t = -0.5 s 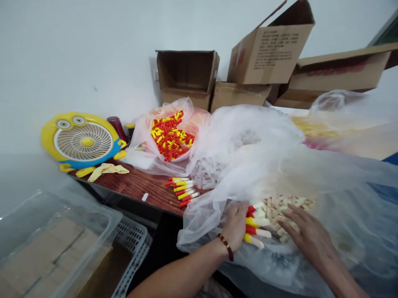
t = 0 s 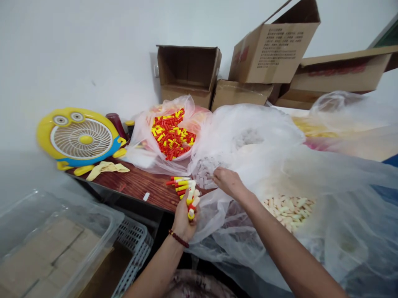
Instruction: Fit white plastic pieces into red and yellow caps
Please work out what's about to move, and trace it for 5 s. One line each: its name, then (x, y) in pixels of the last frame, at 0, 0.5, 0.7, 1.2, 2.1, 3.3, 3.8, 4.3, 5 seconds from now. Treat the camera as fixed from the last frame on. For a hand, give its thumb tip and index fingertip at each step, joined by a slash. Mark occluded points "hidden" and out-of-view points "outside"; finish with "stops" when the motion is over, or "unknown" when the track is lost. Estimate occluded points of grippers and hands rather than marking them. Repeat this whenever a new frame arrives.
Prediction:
bunch of red and yellow caps with white tips: (192, 203) (193, 203) (192, 204) (191, 207) hidden (172, 194) (176, 193) (176, 196) (182, 205)
red cap with white plastic piece: hidden hidden hidden (200, 193) (197, 197) (178, 175) stops
left hand: (189, 187)/(194, 198) (194, 190)/(196, 199) (196, 194)/(200, 199) (199, 199)/(200, 207) unknown
right hand: (215, 177)/(214, 179) (209, 184)/(208, 185) (209, 183)/(208, 180) (209, 175)/(209, 170) (203, 192)/(200, 193) (184, 171)/(184, 173) (206, 171)/(209, 171) (206, 173)/(207, 171) (196, 180)/(194, 182)

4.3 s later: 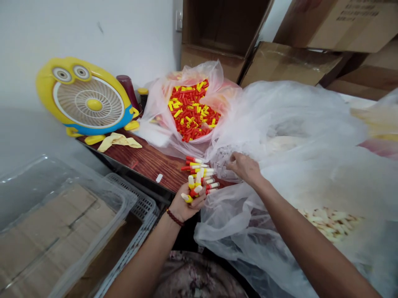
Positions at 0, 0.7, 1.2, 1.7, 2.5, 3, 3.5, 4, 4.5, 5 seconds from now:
bunch of red and yellow caps with white tips: (195, 186) (203, 199) (205, 203) (207, 207) (186, 186) (192, 185) (201, 189) (202, 194) (202, 201) (199, 201)
red cap with white plastic piece: hidden hidden (208, 190) (205, 186) (196, 159) stops
left hand: (199, 180)/(205, 183) (208, 185)/(212, 192) unknown
right hand: (229, 163)/(230, 161) (227, 176)/(223, 176) (213, 183)/(213, 187) (210, 185)/(214, 192) (210, 153)/(212, 160) (233, 162)/(235, 161) (211, 175)/(206, 175) (207, 179)/(206, 183) (211, 182)/(210, 184) (206, 185)/(207, 189)

